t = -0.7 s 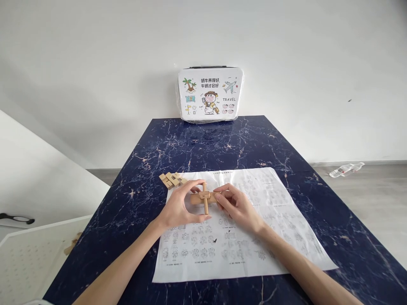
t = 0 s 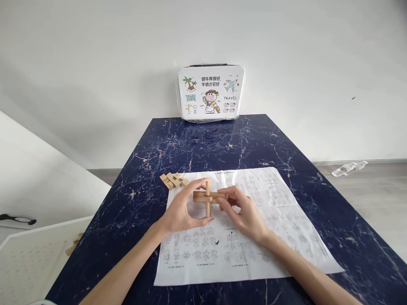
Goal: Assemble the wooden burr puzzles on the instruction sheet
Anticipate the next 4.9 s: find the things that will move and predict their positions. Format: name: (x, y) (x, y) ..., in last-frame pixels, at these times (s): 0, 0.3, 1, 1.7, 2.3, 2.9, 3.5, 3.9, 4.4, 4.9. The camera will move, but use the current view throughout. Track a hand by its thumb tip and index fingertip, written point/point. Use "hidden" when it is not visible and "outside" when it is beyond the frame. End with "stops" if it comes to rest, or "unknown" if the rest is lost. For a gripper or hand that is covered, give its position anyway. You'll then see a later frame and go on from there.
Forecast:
notched wooden puzzle piece: (209, 199) (206, 192) (207, 188) (216, 200) (213, 207) (214, 199) (219, 199) (214, 193) (206, 204) (231, 183)
slotted wooden puzzle piece: (206, 197) (205, 196) (205, 194) (214, 207) (214, 207) (215, 206) (211, 208) (204, 201) (203, 196) (213, 192)
numbered wooden puzzle piece: (208, 202) (206, 205) (204, 202) (211, 214) (211, 213) (212, 210) (213, 214) (209, 208) (206, 189) (208, 198)
left hand: (214, 221)/(210, 179) (213, 223)/(210, 179) (211, 215)/(210, 185) (217, 217)/(224, 199) (215, 209)/(220, 204) (216, 204)/(219, 204) (219, 219)/(217, 202) (215, 215)/(211, 191) (213, 209)/(210, 193) (203, 196)/(201, 208)
right hand: (220, 200)/(218, 195) (220, 204)/(217, 198) (219, 203)/(218, 197) (207, 224)/(214, 187) (207, 223)/(211, 187) (205, 218)/(213, 181) (219, 200)/(215, 191) (218, 199)/(214, 195) (215, 206)/(212, 213) (235, 184)/(237, 202)

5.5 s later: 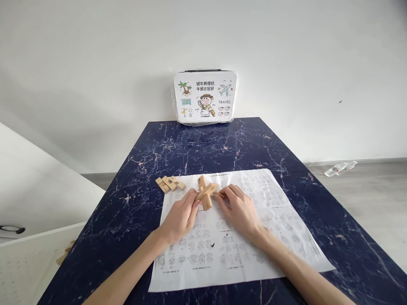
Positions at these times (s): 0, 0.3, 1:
slotted wooden puzzle piece: (205, 192) (214, 200) (205, 197)
numbered wooden puzzle piece: (205, 197) (212, 205) (214, 189)
right hand: (218, 195)/(220, 201) (223, 196)/(215, 182) (217, 197)/(211, 196)

